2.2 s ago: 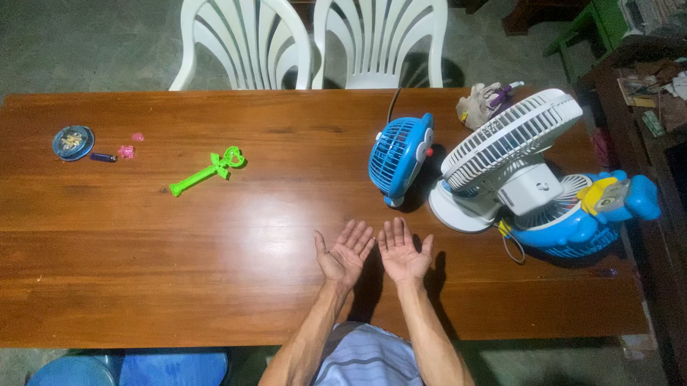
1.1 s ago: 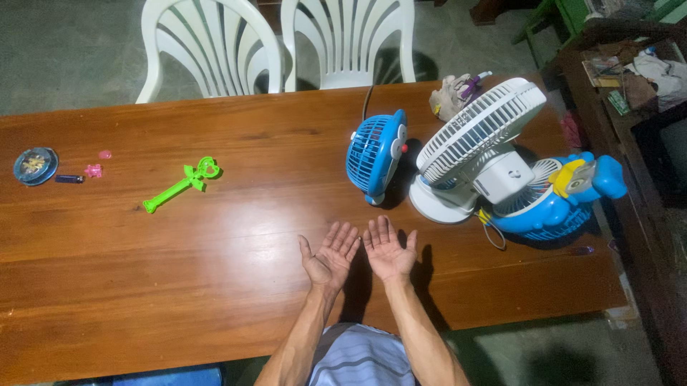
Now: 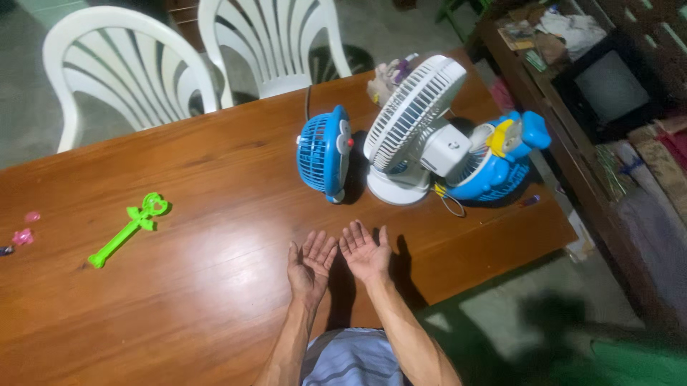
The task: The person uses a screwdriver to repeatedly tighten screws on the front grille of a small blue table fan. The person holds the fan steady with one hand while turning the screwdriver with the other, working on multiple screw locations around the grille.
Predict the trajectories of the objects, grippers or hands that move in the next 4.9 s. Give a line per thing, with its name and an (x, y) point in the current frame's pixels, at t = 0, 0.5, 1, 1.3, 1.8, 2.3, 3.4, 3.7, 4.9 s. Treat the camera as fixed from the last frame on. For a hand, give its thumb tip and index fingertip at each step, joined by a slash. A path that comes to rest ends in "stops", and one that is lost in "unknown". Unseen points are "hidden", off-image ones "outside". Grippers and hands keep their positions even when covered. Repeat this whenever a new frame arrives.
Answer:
small blue table fan: (324, 153) (324, 153) (324, 153) (324, 153) (324, 153) (324, 153) (324, 153) (331, 142) (298, 206)
purple-handled screwdriver: (522, 206) (522, 206) (522, 206) (522, 206) (521, 207) (527, 209) (395, 241) (369, 233) (367, 249)
left hand: (290, 243)/(314, 232) (343, 249)/(344, 247) (424, 248)/(423, 249) (457, 243)/(457, 248) (457, 244)/(458, 239) (455, 251)/(458, 246) (346, 218)/(347, 215) (352, 165)/(334, 156) (287, 241)/(285, 224)
right hand: (385, 227)/(359, 223) (406, 246)/(398, 243) (486, 229)/(477, 224) (491, 224)/(483, 224) (484, 221)/(476, 232) (489, 231)/(486, 240) (409, 247)/(390, 246) (390, 253)/(383, 239) (379, 240)/(374, 242)

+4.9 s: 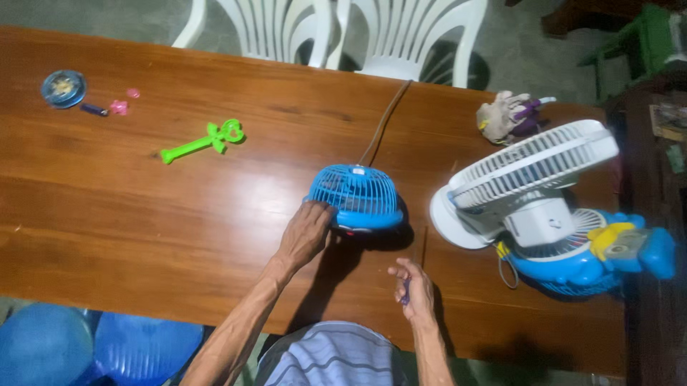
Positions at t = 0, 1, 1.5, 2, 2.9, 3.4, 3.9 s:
small blue table fan: (354, 198) (313, 241) (308, 242) (300, 245) stops
purple-handled screwdriver: (407, 283) (333, 280) (355, 267) (206, 289) (151, 293) (160, 286) (172, 280)
left hand: (325, 224)/(333, 208) (276, 271)/(285, 264) (280, 270)/(286, 255) (285, 278)/(283, 252) stops
right hand: (406, 263)/(400, 261) (362, 269)/(358, 273) (385, 275)/(385, 265) (305, 284)/(313, 269) (267, 279)/(279, 267) (271, 275)/(287, 264) (274, 266)/(291, 256)

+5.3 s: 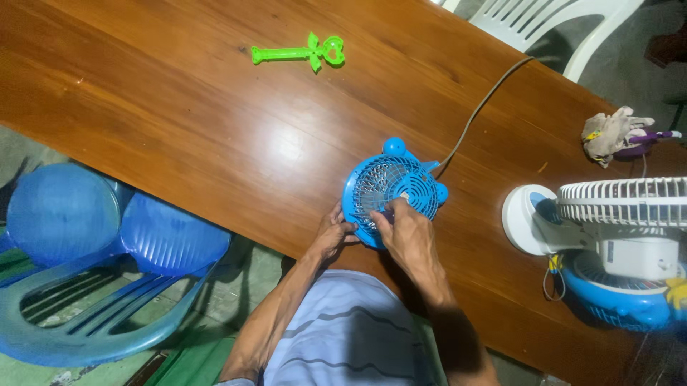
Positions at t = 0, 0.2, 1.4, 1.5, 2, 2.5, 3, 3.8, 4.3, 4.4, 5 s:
right hand: (374, 214)/(390, 209) (372, 214)/(385, 206) (375, 201)/(386, 196) (378, 199)/(395, 199) (380, 197)/(393, 198) (376, 206)/(385, 193) (371, 212)/(380, 200) (379, 202)/(388, 196) (374, 210)/(381, 197) (372, 210)/(382, 197) (377, 203)/(392, 201)

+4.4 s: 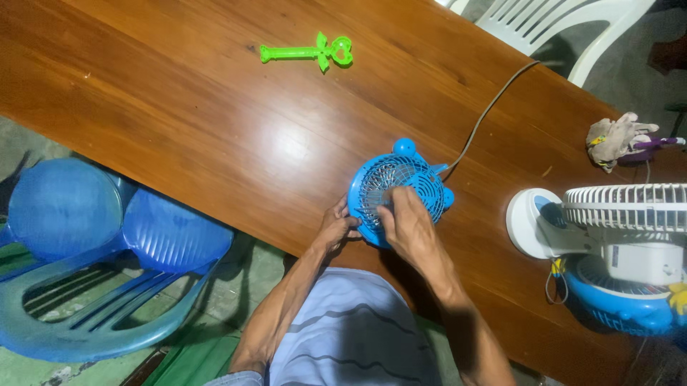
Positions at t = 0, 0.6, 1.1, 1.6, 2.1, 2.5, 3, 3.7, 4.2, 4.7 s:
purple-handled screwdriver: (384, 205) (385, 206) (384, 205) (381, 206) (384, 205) (386, 204) (387, 205) (400, 203) (404, 196) (399, 191)
left hand: (359, 222)/(358, 192) (359, 221)/(359, 191) (358, 221)/(357, 189) (359, 222)/(358, 190) (360, 221)/(357, 189) (360, 221)/(358, 190) (360, 222)/(359, 191) (361, 221)/(358, 191) (356, 211)/(344, 189) (343, 196)/(346, 192)
right hand: (380, 210)/(390, 197) (383, 203)/(399, 201) (384, 201)/(394, 198) (379, 209)/(387, 200) (387, 201)/(402, 194) (385, 202)/(403, 189) (388, 209)/(391, 195) (401, 206)/(409, 192) (412, 197)/(419, 187) (405, 190)/(413, 180)

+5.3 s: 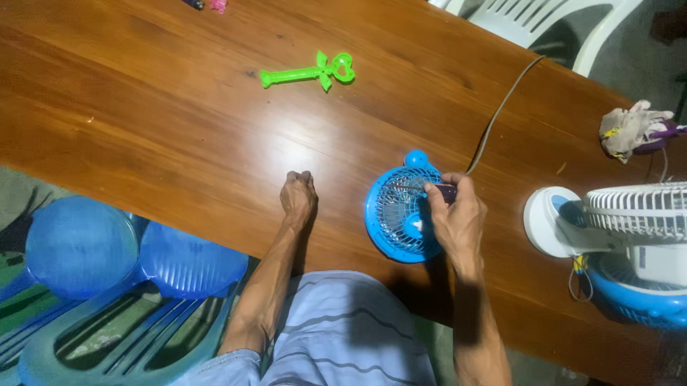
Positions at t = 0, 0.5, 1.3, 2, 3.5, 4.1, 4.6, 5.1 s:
purple-handled screwdriver: (427, 189) (410, 176) (410, 179) (407, 176) (403, 178) (408, 178) (410, 185) (408, 186)
tiny screw: (322, 187) (300, 170) stops
left hand: (311, 175)/(308, 176) (332, 173)/(331, 172) (371, 192)/(377, 187) (371, 194)/(375, 184) (372, 198)/(376, 186) stops
right hand: (429, 184)/(446, 177) (409, 169)/(424, 162) (409, 171)/(422, 166) (406, 173)/(420, 172) (406, 174)/(417, 173) (411, 169)/(427, 175) (412, 178)/(425, 180) (409, 185)/(414, 177)

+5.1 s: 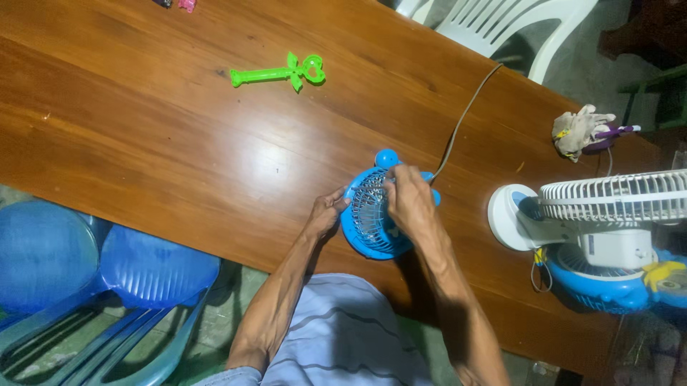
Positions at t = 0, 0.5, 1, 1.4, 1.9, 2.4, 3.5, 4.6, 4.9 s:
right hand: (387, 179)/(392, 172) (393, 175)/(402, 168) (386, 176)/(397, 176) (386, 177)/(395, 175) (382, 183)/(390, 174) (384, 181)/(393, 175) (383, 187)/(390, 178) (396, 180)/(402, 175) (390, 175)/(408, 173)

